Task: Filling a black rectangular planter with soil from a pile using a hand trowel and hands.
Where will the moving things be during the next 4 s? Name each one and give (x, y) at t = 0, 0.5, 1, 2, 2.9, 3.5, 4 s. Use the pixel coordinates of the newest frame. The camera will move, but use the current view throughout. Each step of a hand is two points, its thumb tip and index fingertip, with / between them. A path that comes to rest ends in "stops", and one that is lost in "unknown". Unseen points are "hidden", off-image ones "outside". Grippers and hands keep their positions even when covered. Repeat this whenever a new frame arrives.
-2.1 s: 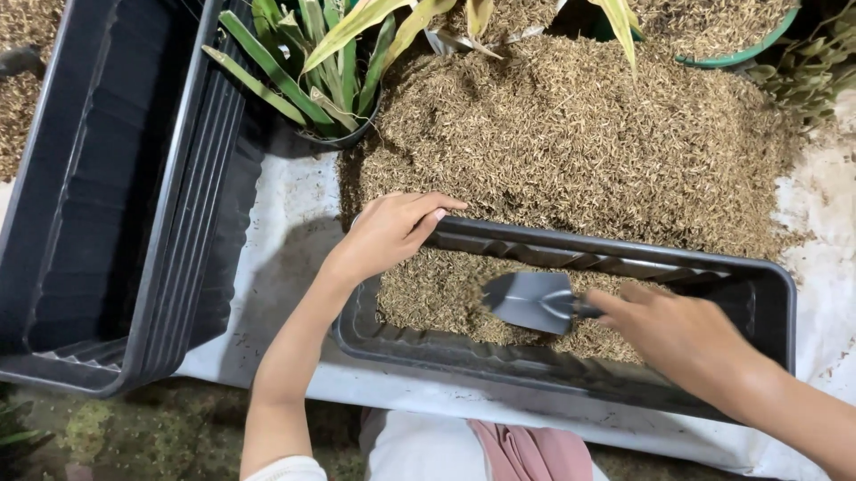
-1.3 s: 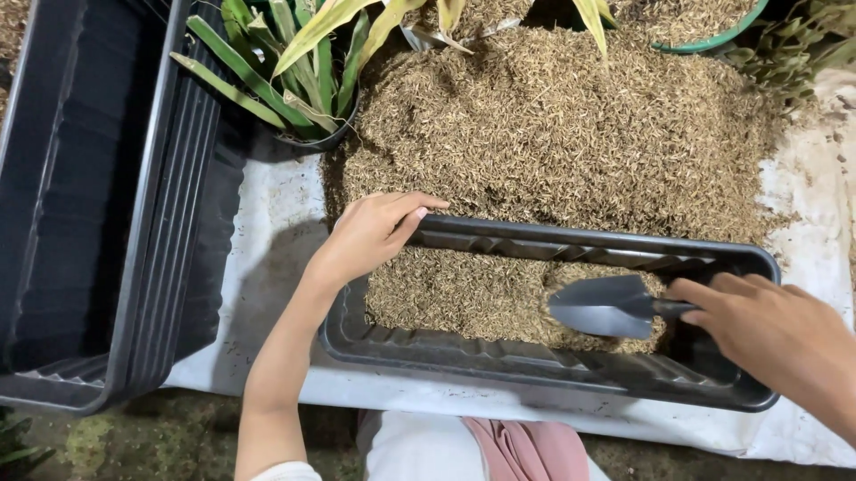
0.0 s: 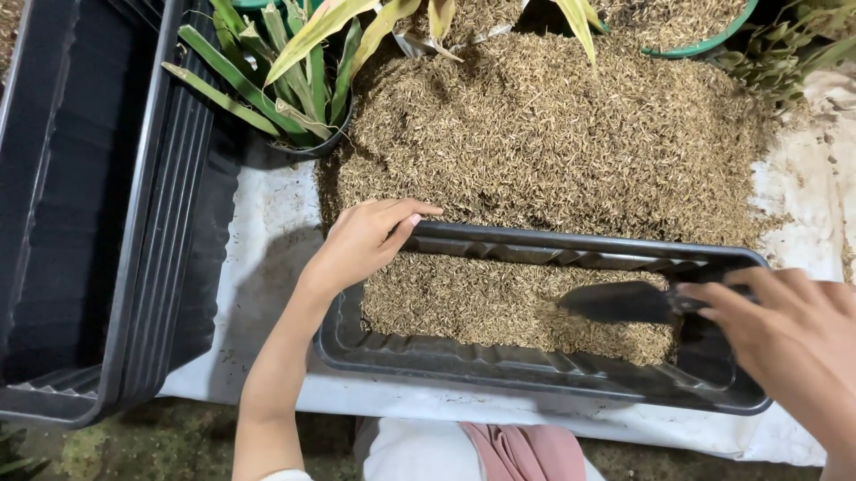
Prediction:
black hand trowel: (639, 302) (739, 321) (809, 335) (785, 227) (823, 171) (793, 173) (567, 260)

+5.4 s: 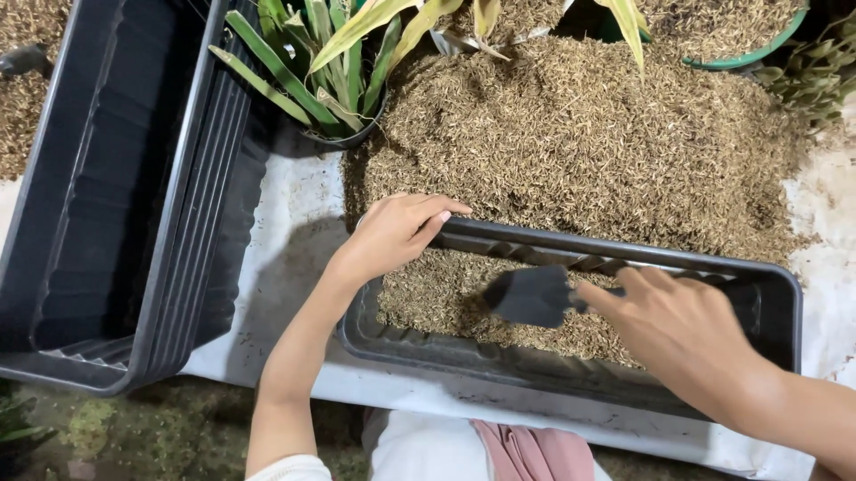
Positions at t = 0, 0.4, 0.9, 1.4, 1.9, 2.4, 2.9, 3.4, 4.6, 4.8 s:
black hand trowel: (548, 297) (595, 312) outside outside (799, 174) (792, 198) (802, 205) (823, 204) (846, 185) (846, 181)
right hand: (645, 307)/(590, 271) (688, 332)/(648, 293) (851, 289)/(846, 265) outside (813, 197)/(817, 185) (796, 206)/(799, 194) (809, 207)/(818, 198) (848, 213)/(852, 196) outside outside

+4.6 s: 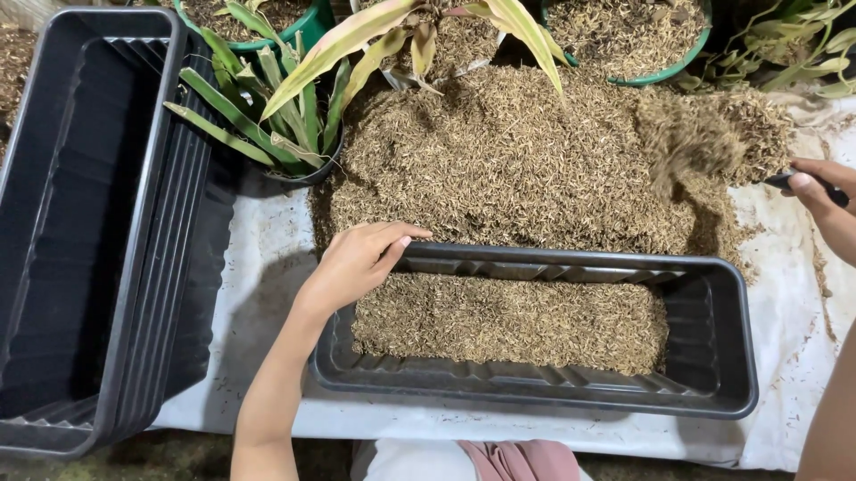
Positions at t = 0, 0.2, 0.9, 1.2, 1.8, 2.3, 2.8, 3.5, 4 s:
black hand trowel: (768, 174) (766, 171) (656, 244) (583, 310) (531, 317) (689, 334) (706, 325) (744, 307) hidden
right hand: (799, 176)/(798, 159) (799, 172)/(797, 154) (692, 265)/(680, 241) (622, 322)/(606, 289) (592, 322)/(578, 300) (765, 341)/(746, 319) (777, 332)/(758, 316) (810, 343)/(787, 313) unknown

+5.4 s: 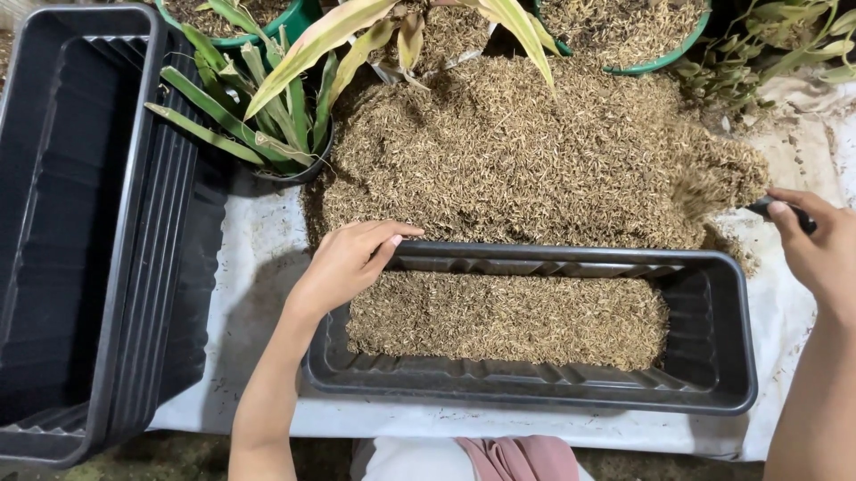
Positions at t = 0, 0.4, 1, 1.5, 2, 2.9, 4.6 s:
black hand trowel: (749, 199) (759, 186) (772, 167) (651, 217) (463, 299) (461, 309) (785, 197)
right hand: (777, 206)/(776, 190) (784, 191)/(780, 174) (806, 171)/(801, 154) (685, 234)/(679, 211) (495, 297)/(490, 288) (537, 308)/(485, 293) (816, 228)/(813, 207)

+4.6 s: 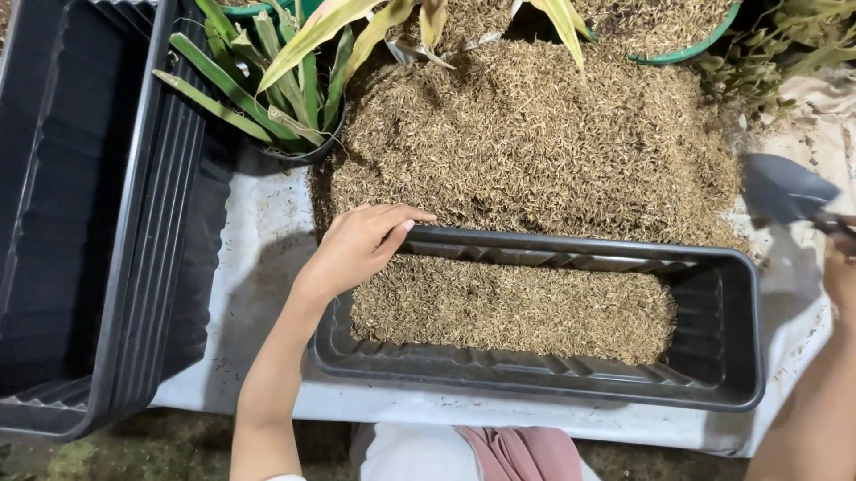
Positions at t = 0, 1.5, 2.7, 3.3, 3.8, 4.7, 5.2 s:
black hand trowel: (798, 200) (757, 177) (757, 181) (580, 294) (518, 299) (705, 324) (800, 258)
right hand: (827, 233)/(827, 212) (786, 189)/(782, 170) (808, 198)/(804, 174) (634, 309)/(620, 277) (604, 317)/(569, 286) (801, 340)/(772, 319) (834, 316)/(828, 306)

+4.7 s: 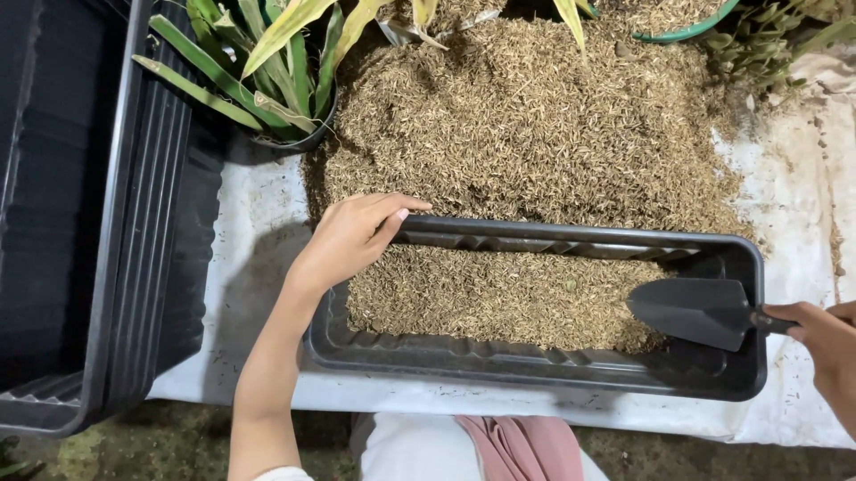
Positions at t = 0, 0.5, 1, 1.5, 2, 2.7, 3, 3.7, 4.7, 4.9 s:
black hand trowel: (713, 314) (810, 242) (682, 191) stops
left hand: (399, 217)/(423, 206) (398, 217)/(422, 209) (390, 216)/(414, 204) (382, 209)/(409, 199) (383, 207)/(408, 201) (381, 208)/(406, 201) (383, 208)/(409, 201) (389, 213)/(413, 204) stops
right hand: (810, 327)/(780, 306) (842, 301)/(836, 290) (752, 222)/(753, 181) (398, 315)/(371, 270) (383, 329)/(365, 315) (387, 329)/(355, 298) (411, 324)/(381, 295) (528, 330)/(488, 292) (657, 339)/(651, 310) (668, 337)/(665, 333)

